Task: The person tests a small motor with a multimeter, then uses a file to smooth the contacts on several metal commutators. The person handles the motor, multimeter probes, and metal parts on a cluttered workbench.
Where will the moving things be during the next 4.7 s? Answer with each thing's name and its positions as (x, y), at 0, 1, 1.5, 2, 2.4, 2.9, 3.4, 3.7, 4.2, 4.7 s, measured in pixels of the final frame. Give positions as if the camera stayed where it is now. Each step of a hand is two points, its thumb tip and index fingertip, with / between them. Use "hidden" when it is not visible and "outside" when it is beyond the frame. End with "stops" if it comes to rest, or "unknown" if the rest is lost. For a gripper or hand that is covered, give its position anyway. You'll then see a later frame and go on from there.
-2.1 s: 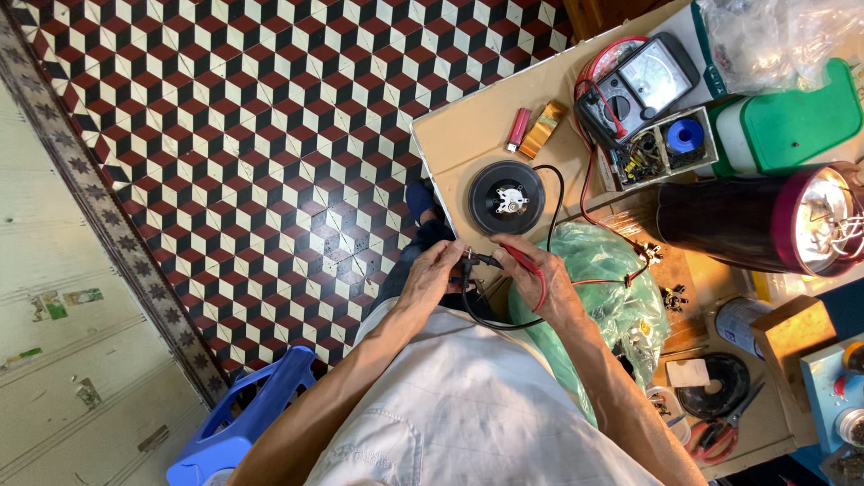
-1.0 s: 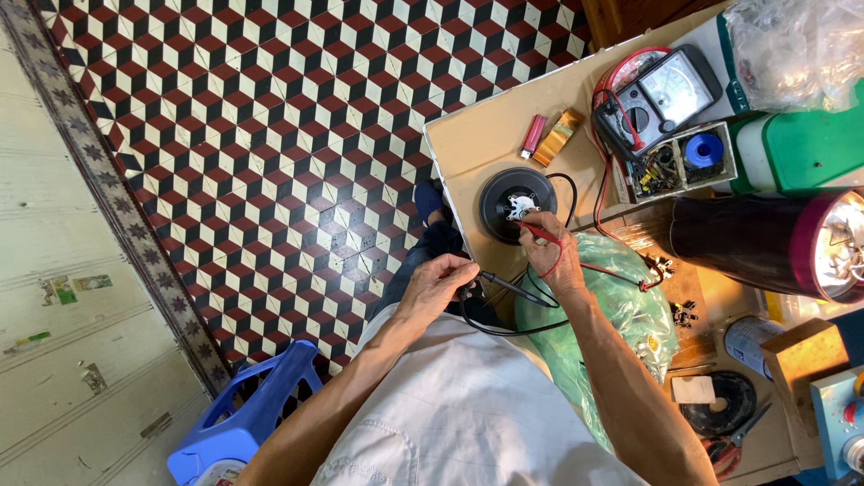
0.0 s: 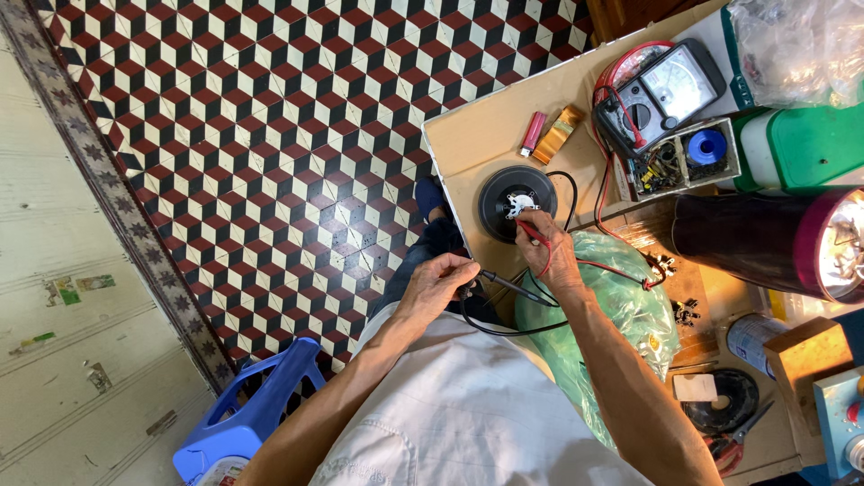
red multimeter probe: (532, 232) (531, 239) (529, 239) (540, 226) (547, 215) (545, 212) (542, 215) (535, 215) (532, 213) (546, 215)
black multimeter probe: (514, 288) (510, 294) (510, 294) (505, 295) (507, 296) (508, 294) (509, 298) (507, 304) (505, 304) (507, 288)
black power plug with cord: (468, 288) (466, 295) (465, 297) (463, 298) (465, 297) (466, 296) (466, 299) (462, 305) (460, 303) (465, 288)
left hand: (477, 264)/(479, 268) (473, 273)/(475, 278) (472, 273)/(475, 277) (468, 275)/(471, 279) (471, 274)/(472, 277) (473, 274)/(474, 276) (474, 278)/(473, 281) (468, 283)/(472, 288) (469, 283)/(472, 287) (466, 266)/(472, 265)
right hand: (518, 230)/(520, 217) (516, 234)/(517, 222) (514, 237)/(517, 224) (522, 225)/(523, 218) (527, 211)/(529, 207) (525, 206)/(527, 204) (523, 211)/(528, 207) (518, 213)/(523, 207) (516, 210)/(522, 204) (529, 207)/(531, 198)

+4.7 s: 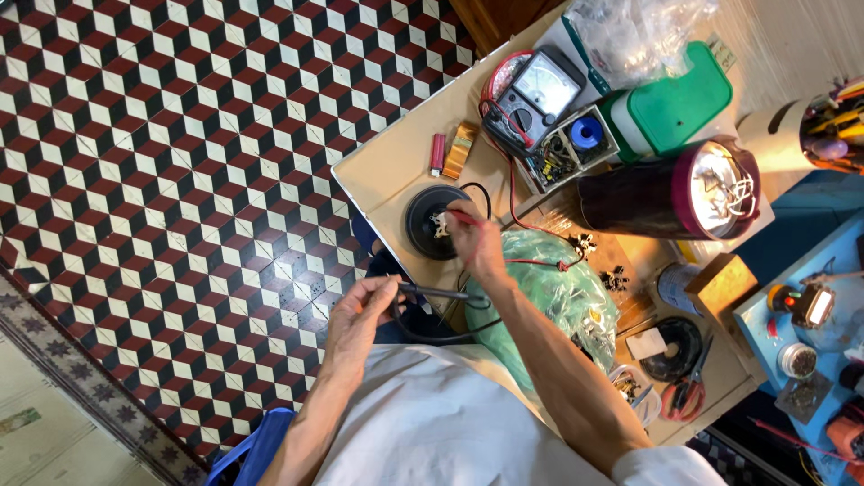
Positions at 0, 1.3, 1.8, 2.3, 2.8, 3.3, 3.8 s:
red multimeter probe: (462, 217) (531, 321) (528, 329) (518, 343) (470, 356) (482, 387) (486, 387)
black multimeter probe: (435, 293) (491, 334) (477, 337) (472, 355) (445, 366) hidden hidden
black power plug with cord: (396, 302) (450, 316) (442, 313) (439, 330) (407, 338) (443, 362) (446, 364)
left hand: (391, 282)/(399, 280) (451, 327)/(456, 314) (439, 329)/(448, 314) (436, 345)/(444, 332) (407, 350)/(413, 337) (445, 379)/(448, 366) (447, 382)/(450, 370)
right hand: (445, 213)/(445, 204) (512, 320)/(505, 305) (500, 327)/(492, 308) (487, 345)/(478, 325) (559, 338)/(554, 310) (454, 401)/(468, 369) (461, 401)/(464, 369)

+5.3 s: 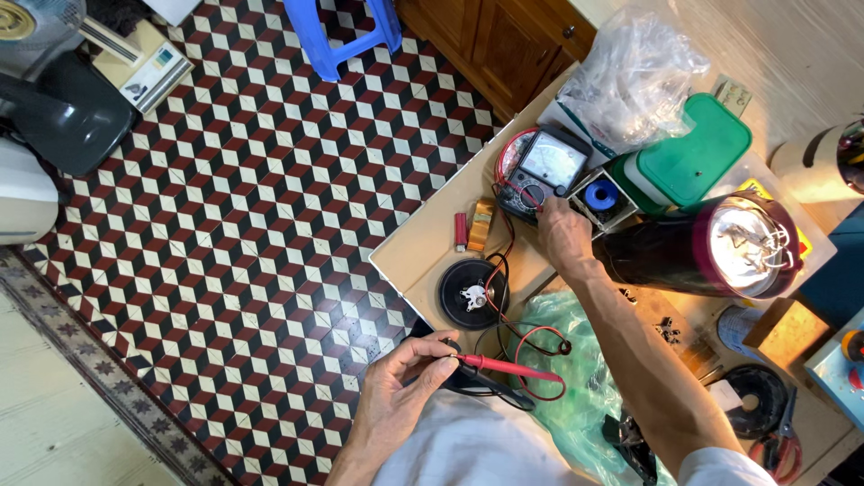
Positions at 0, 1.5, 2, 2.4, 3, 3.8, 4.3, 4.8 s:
red multimeter probe: (502, 366) (497, 355) (504, 354) (509, 401) (496, 385) (498, 391) (500, 376) (478, 323)
black multimeter probe: (497, 387) (490, 372) (495, 371) (500, 417) (488, 407) (492, 412) (497, 399) (492, 348)
black power plug with cord: (448, 350) (445, 344) (450, 339) (429, 382) (422, 372) (430, 376) (438, 363) (443, 315)
analog multimeter: (544, 173) (544, 176) (551, 175) (561, 164) (541, 172) (541, 174) (546, 176) (548, 188)
left hand: (447, 362)/(451, 356) (448, 358)/(451, 351) (454, 356)/(457, 349) (428, 413)/(424, 391) (420, 395)/(420, 381) (430, 398)/(430, 386) (435, 385)/(437, 373) (442, 324)/(447, 313)
right hand: (536, 217)/(550, 211) (504, 198)/(518, 199) (514, 211)/(516, 199) (557, 197)/(568, 190) (537, 216)/(546, 219) (547, 221)/(546, 211) (508, 205)/(508, 187) (497, 312)/(486, 280)

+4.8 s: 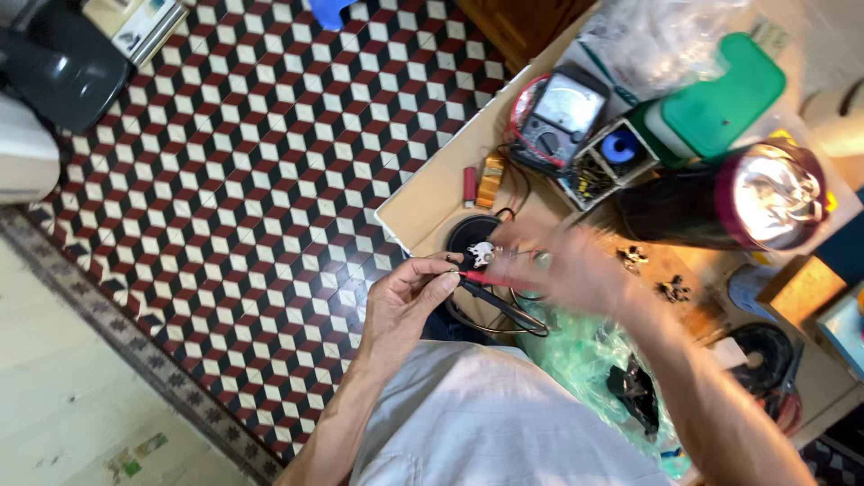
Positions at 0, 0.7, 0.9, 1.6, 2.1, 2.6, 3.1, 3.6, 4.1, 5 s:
red multimeter probe: (486, 278) (654, 341) (617, 350) (575, 336) (590, 324) (565, 340) (586, 355) (533, 360) (526, 355) (547, 338)
black multimeter probe: (501, 304) (660, 370) (629, 359) (580, 355) (612, 376) (615, 371) (629, 392) (575, 380) (540, 373) (564, 363)
black power plug with cord: (450, 271) (534, 317) (558, 319) (565, 299) (565, 309) (541, 289) (516, 269) (525, 294) (516, 294) (520, 308)
left hand: (449, 280)/(454, 269) (532, 292)/(562, 282) (557, 290)/(590, 290) (601, 320)/(600, 300) (587, 333)/(593, 315) (574, 307)/(574, 296) (538, 283)/(542, 258) (557, 322)/(548, 286) (539, 312)/(538, 280) (536, 328)/(539, 310)
right hand: (506, 268)/(494, 235) (677, 340)/(640, 334) (649, 340)/(626, 324) (609, 335)/(595, 321) (634, 345)/(624, 315) (633, 349)/(617, 325) (647, 362)/(634, 342) (587, 348)/(571, 343) (543, 345)/(541, 332) (549, 346)/(538, 336)

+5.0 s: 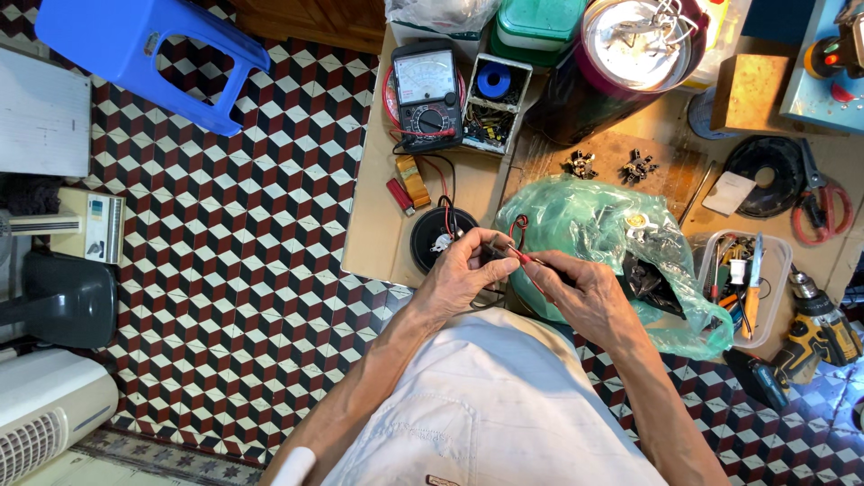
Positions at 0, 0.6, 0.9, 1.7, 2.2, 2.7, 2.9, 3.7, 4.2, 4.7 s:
red multimeter probe: (529, 263) (526, 271) (530, 273) (527, 291) (523, 290) (522, 290) (518, 294) (514, 274) (526, 277) (543, 278)
black multimeter probe: (556, 275) (550, 279) (561, 279) (557, 289) (553, 292) (550, 289) (547, 293) (544, 277) (481, 293) (502, 263)
black power plug with cord: (490, 252) (487, 254) (493, 255) (474, 267) (471, 270) (470, 278) (469, 281) (478, 272) (474, 271) (485, 274)
left hand: (511, 261)/(510, 244) (500, 251)/(506, 246) (504, 263)/(508, 253) (494, 288)/(497, 276) (490, 288)/(492, 276) (483, 292)/(486, 278) (488, 292)/(489, 281) (481, 275)/(493, 264) (485, 270)/(489, 263) (507, 273)/(506, 260)
right hand: (532, 269)/(523, 266) (527, 275)/(517, 271) (535, 281)/(530, 274) (531, 294)/(524, 290) (528, 295)/(522, 293) (525, 296)/(521, 291) (522, 300)/(517, 295) (520, 276)/(517, 281) (544, 255)/(529, 248) (525, 266)/(524, 253)

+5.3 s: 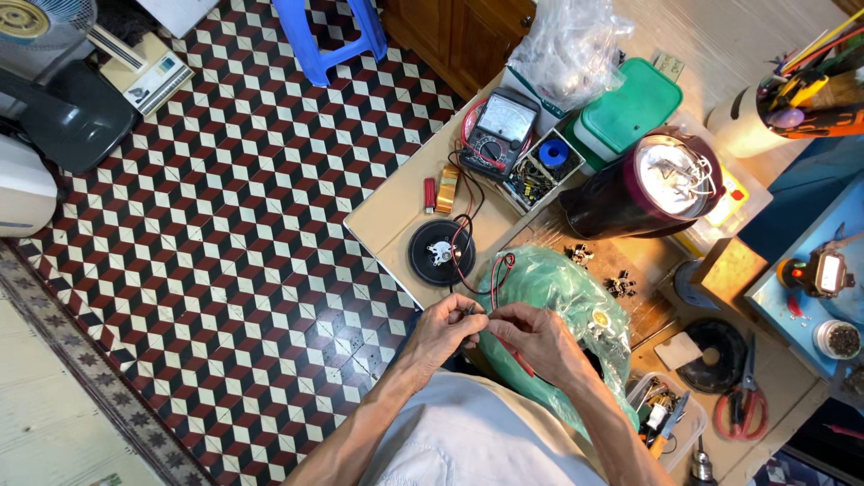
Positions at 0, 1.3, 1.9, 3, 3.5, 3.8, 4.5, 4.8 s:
red multimeter probe: (513, 351) (457, 331) (453, 332) (430, 317) (430, 319) stops
black multimeter probe: hidden (530, 267) (528, 281) (458, 224) stops
black power plug with cord: (467, 321) (417, 333) (419, 328) (397, 318) (394, 319) (393, 321) (395, 333) (393, 330)
left hand: (483, 318)/(480, 317) (425, 312)/(422, 315) (425, 310)/(423, 313) (406, 304)/(402, 307) (405, 305)/(402, 308) (403, 312)/(401, 314) stops
right hand: (492, 324)/(492, 326) (521, 232)/(512, 224) (513, 271)/(517, 259) (440, 227)/(443, 224) (438, 225)/(444, 222) (435, 229)/(442, 227) (441, 227)/(443, 225) (439, 236)/(442, 232)

